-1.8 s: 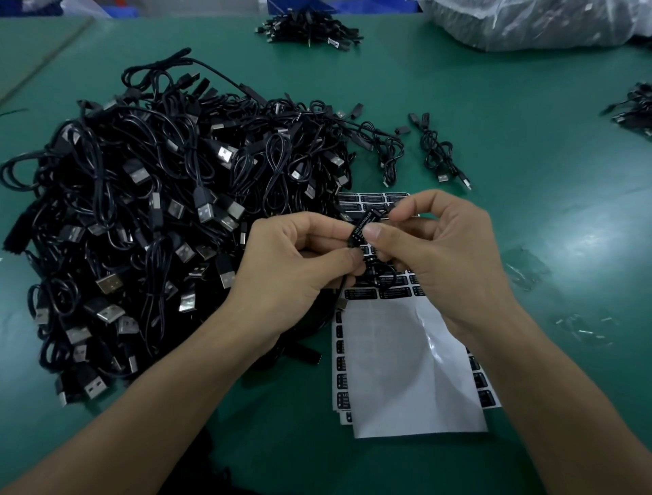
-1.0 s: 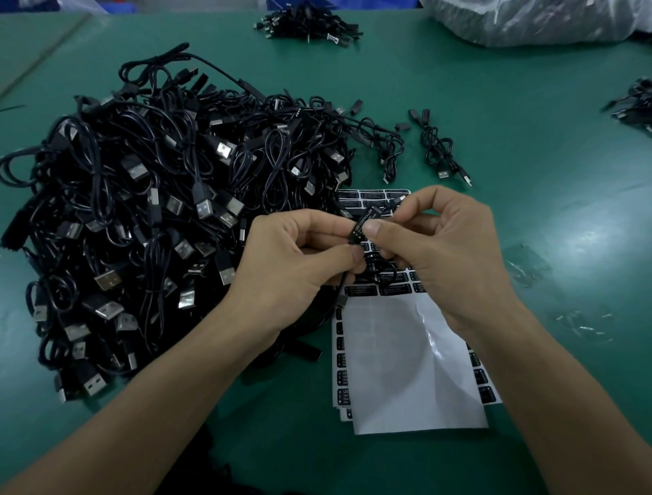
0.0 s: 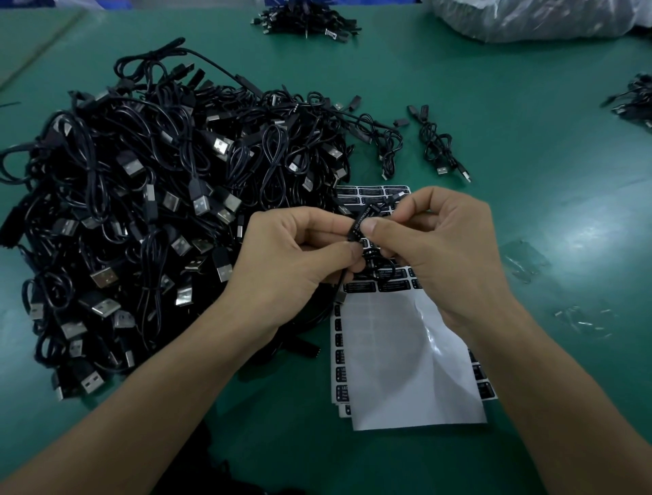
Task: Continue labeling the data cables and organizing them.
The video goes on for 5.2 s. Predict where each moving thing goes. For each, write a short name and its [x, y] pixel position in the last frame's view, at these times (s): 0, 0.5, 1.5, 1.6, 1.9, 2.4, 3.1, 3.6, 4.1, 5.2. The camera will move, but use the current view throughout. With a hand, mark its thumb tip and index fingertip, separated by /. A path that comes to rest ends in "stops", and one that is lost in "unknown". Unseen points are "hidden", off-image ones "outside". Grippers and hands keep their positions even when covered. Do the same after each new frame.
left hand: [359, 252]/[359, 238] [356, 249]/[357, 238] [358, 249]/[355, 236] [359, 249]/[357, 237] [358, 251]/[359, 238] [359, 251]/[356, 237] [358, 252]/[358, 239] [359, 254]/[358, 239] [357, 253]/[358, 239] [352, 243]/[365, 221]
right hand: [361, 225]/[392, 225] [360, 223]/[390, 221] [358, 226]/[388, 221] [357, 226]/[389, 221] [358, 226]/[390, 222] [359, 227]/[389, 222] [359, 227]/[393, 223] [360, 228]/[395, 226] [361, 226]/[393, 231] [355, 224]/[366, 206]

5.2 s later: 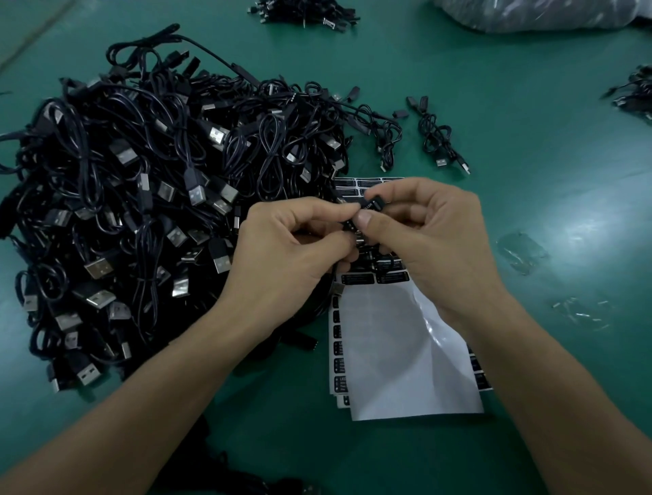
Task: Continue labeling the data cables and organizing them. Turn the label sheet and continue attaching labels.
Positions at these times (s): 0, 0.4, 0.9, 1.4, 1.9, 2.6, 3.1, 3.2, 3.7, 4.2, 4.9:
bundled black USB cable: [331, 278] [327, 278] [345, 222] [345, 228] [328, 281] [303, 274] [308, 283] [310, 280] [446, 145] [433, 151] [435, 132]
small black printed label: [365, 209] [359, 219] [357, 221] [356, 222] [351, 208] [344, 188] [338, 161] [340, 158] [454, 53] hidden hidden
left hand: [351, 234]/[364, 211] [348, 224]/[353, 231] [350, 224]/[361, 236] [352, 238]/[358, 227] [349, 231]/[354, 224] [337, 202]/[337, 208] [298, 183]/[327, 205] [314, 186]/[331, 206] [333, 205]/[333, 225] stops
right hand: [354, 215]/[365, 197] [364, 208]/[358, 212] [355, 219]/[352, 204] [373, 208]/[360, 199] [359, 215]/[362, 208] [318, 259]/[333, 246] [330, 228]/[330, 231] [335, 223]/[332, 224] [460, 100]/[451, 108] [430, 132]/[451, 133] [443, 133]/[442, 133]

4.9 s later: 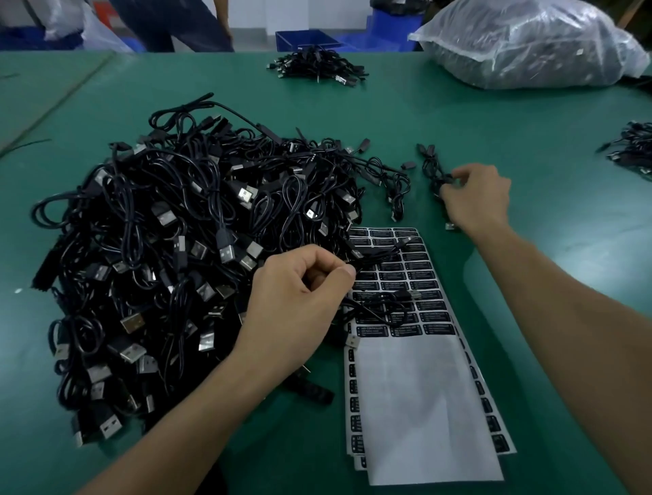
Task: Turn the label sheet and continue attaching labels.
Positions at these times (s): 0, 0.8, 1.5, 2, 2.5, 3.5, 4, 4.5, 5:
bundled black USB cable: [374, 257] [376, 261] [381, 239] [439, 204] [456, 206] [379, 297] [332, 249] [297, 235] hidden
bundled black USB cable: [380, 306] [380, 306] [380, 306] [380, 306] [380, 306] [380, 306] [380, 306] [360, 351] [352, 300]
left hand: [351, 266]/[351, 285] [348, 278]/[347, 254] [351, 272]/[362, 252] [344, 253]/[353, 257] [332, 239]/[360, 234] [400, 323]/[367, 318] [325, 208]/[327, 261] [306, 206]/[287, 168] [337, 265]/[328, 235]
right hand: [450, 187]/[449, 186] [377, 259]/[389, 268] [413, 207]/[409, 223] [491, 158]/[492, 189] [505, 165]/[474, 190] [411, 262]/[412, 251] [430, 254]/[433, 261] [356, 360]/[362, 344] [379, 306]/[369, 302]

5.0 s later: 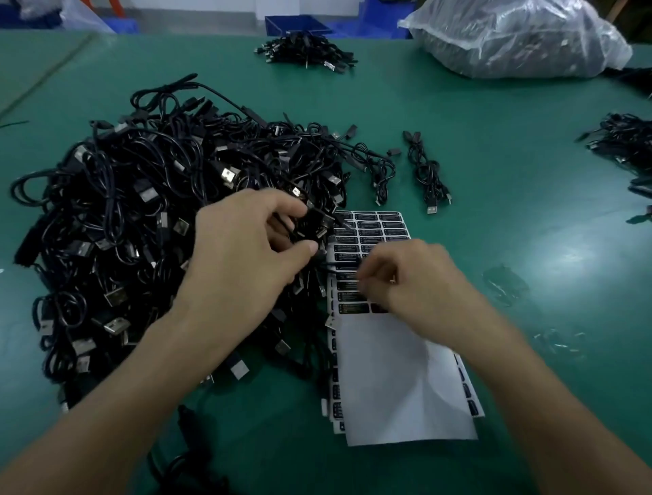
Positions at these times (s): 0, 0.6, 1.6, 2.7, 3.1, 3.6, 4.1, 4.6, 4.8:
bundled black USB cable: [331, 276] [326, 299] [355, 291] [362, 248] [363, 251] [372, 267] [370, 274] [367, 268] [327, 247]
white sheet of black labels: [384, 320] [384, 320] [384, 320] [406, 308] [398, 311] [398, 306] [394, 306] [391, 306] [387, 308]
small black printed label: hidden hidden [394, 303] [394, 303] [394, 303] [389, 300] [388, 302] [390, 296] [376, 272]
left hand: [317, 243]/[309, 214] [329, 243]/[304, 250] [371, 284]/[362, 282] [416, 299]/[374, 257] [426, 304]/[357, 281] [402, 301]/[371, 292] [391, 303]/[359, 300] [382, 284]/[352, 297] [350, 259]/[330, 277]
right hand: [360, 285]/[350, 281] [338, 310]/[361, 321] [421, 295]/[432, 271] [414, 290]/[418, 255] [408, 308]/[407, 303] [395, 298]/[390, 305] [391, 303]/[390, 309] [392, 301]/[391, 302] [391, 306]/[399, 288]

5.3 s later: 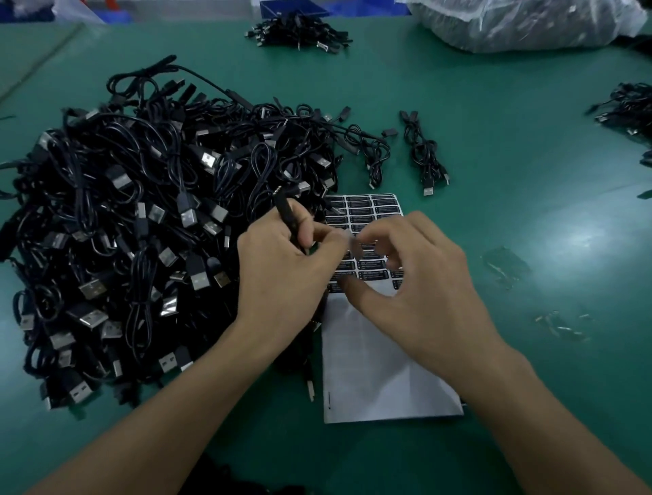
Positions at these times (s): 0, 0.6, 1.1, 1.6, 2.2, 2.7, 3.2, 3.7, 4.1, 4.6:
bundled black USB cable: [293, 227] [303, 229] [308, 309] [298, 318] [297, 339] [298, 343] [301, 346] [345, 241] stops
small black printed label: [354, 246] [373, 215] [389, 189] [384, 197] [364, 214] [356, 214] [352, 220] [347, 227] stops
left hand: [337, 232]/[304, 246] [350, 219]/[316, 245] [343, 223]/[364, 225] [347, 232]/[354, 236] [336, 232]/[341, 209] [346, 235]/[344, 224] [363, 251]/[359, 236] [360, 246]/[348, 247] [357, 247]/[345, 247] [359, 245]/[348, 242]
right hand: [343, 278]/[354, 246] [365, 252]/[361, 230] [381, 190]/[384, 175] [387, 201]/[382, 183] [372, 222]/[373, 187] [364, 220]/[393, 203] [357, 224]/[385, 214] [355, 229]/[391, 215] [353, 226]/[399, 220] [353, 226]/[403, 224]

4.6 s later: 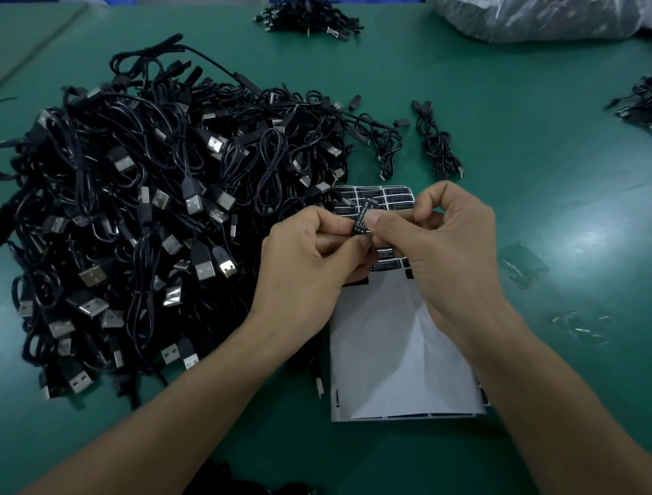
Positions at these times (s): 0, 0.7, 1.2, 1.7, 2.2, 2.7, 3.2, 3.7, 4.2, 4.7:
bundled black USB cable: [359, 231] [360, 232] [360, 231] [354, 228] [352, 227] [352, 223] [356, 234] [365, 227] [368, 230] [373, 236]
small black printed label: [364, 216] [366, 217] [368, 213] [363, 216] [359, 217] [368, 209] [364, 227] [367, 223] [373, 228] [380, 229]
left hand: [371, 238]/[359, 235] [371, 240]/[360, 236] [370, 239]/[366, 236] [353, 233]/[357, 237] [351, 229]/[353, 234] [359, 222]/[363, 217] [370, 237]/[371, 235] [368, 234]/[373, 224] [365, 238]/[372, 225] [365, 243]/[373, 233]
right hand: [366, 217]/[420, 216] [368, 221]/[418, 222] [370, 220]/[421, 223] [360, 225]/[413, 235] [361, 223]/[408, 225] [347, 220]/[367, 207] [377, 199]/[370, 238] [377, 232]/[369, 217] [385, 234]/[388, 220] [387, 211]/[394, 203]

